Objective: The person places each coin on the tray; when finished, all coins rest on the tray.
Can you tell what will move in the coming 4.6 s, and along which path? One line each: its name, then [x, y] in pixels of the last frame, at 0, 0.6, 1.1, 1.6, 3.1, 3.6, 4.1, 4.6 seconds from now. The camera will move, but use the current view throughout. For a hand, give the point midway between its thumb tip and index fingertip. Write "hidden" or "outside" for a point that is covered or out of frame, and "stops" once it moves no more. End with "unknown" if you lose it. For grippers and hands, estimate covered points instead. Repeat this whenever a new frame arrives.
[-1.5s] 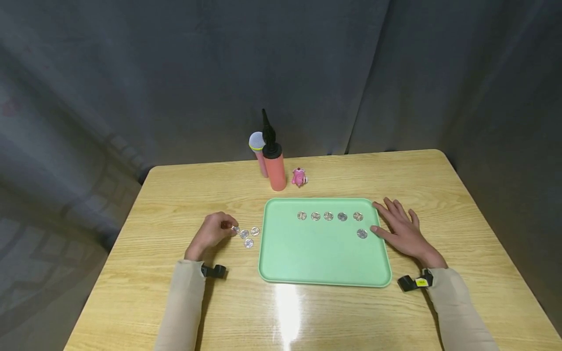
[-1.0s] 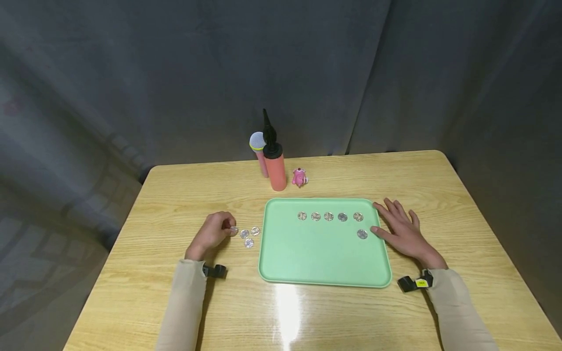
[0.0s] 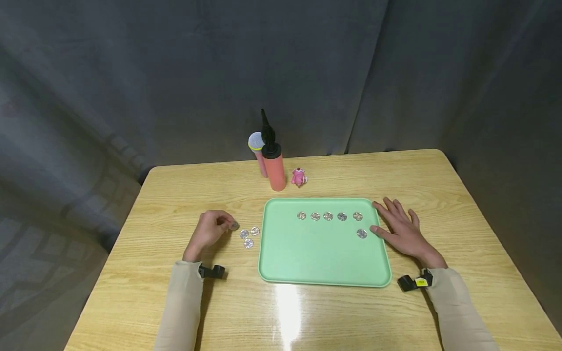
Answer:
silver coin: [234, 225] [248, 220] [268, 216] [293, 216] [346, 232] stops
left hand: [232, 225] [247, 220] [267, 215] [294, 214] [348, 233] [354, 233] [356, 235] [346, 221]

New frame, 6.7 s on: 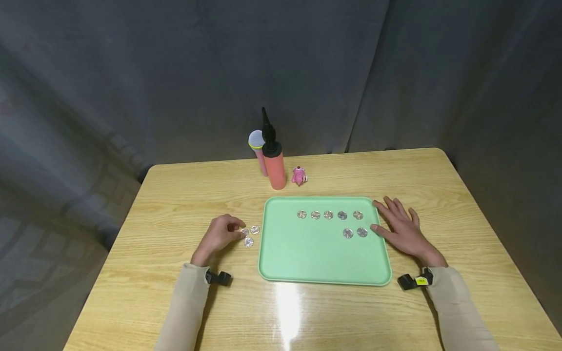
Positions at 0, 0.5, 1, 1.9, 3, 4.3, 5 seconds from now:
silver coin: [244, 232] [243, 231] [241, 232] [238, 230] [263, 223] [316, 227] [331, 230]
left hand: [246, 232] [245, 235] [244, 234] [235, 229] [262, 222] [315, 225] [332, 230]

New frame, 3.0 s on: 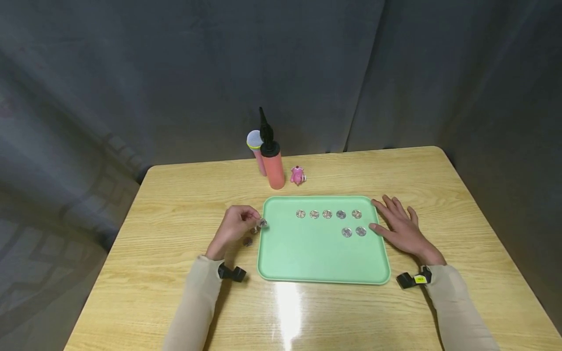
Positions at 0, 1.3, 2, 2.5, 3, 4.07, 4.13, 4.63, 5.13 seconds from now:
silver coin: [262, 223] [314, 227] [329, 230] stops
left hand: [260, 222] [314, 225] [331, 229] [332, 230] [331, 226] [281, 213] [277, 213] [255, 222] [256, 231]

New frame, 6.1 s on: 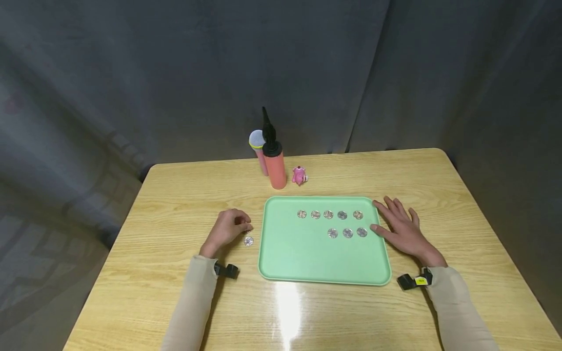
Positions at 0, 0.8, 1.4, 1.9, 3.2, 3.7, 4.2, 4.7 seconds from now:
silver coin: [249, 227] [247, 229] [244, 229] [242, 229] [258, 219] [276, 215] [294, 220] [308, 226]
left hand: [253, 227] [249, 231] [248, 231] [243, 230] [258, 217] [277, 213] [294, 217] [308, 224]

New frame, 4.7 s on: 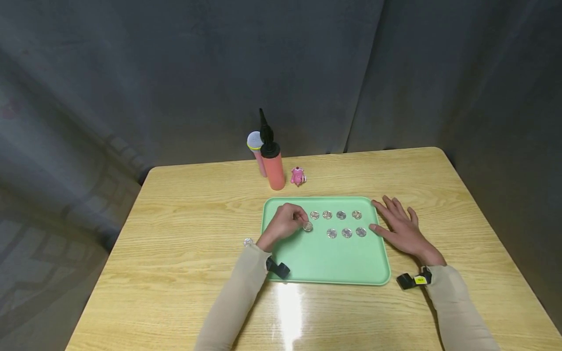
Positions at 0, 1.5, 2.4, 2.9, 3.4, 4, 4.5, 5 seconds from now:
left hand: [307, 224] [315, 232] [285, 215] [258, 220] [246, 233] [250, 244] stops

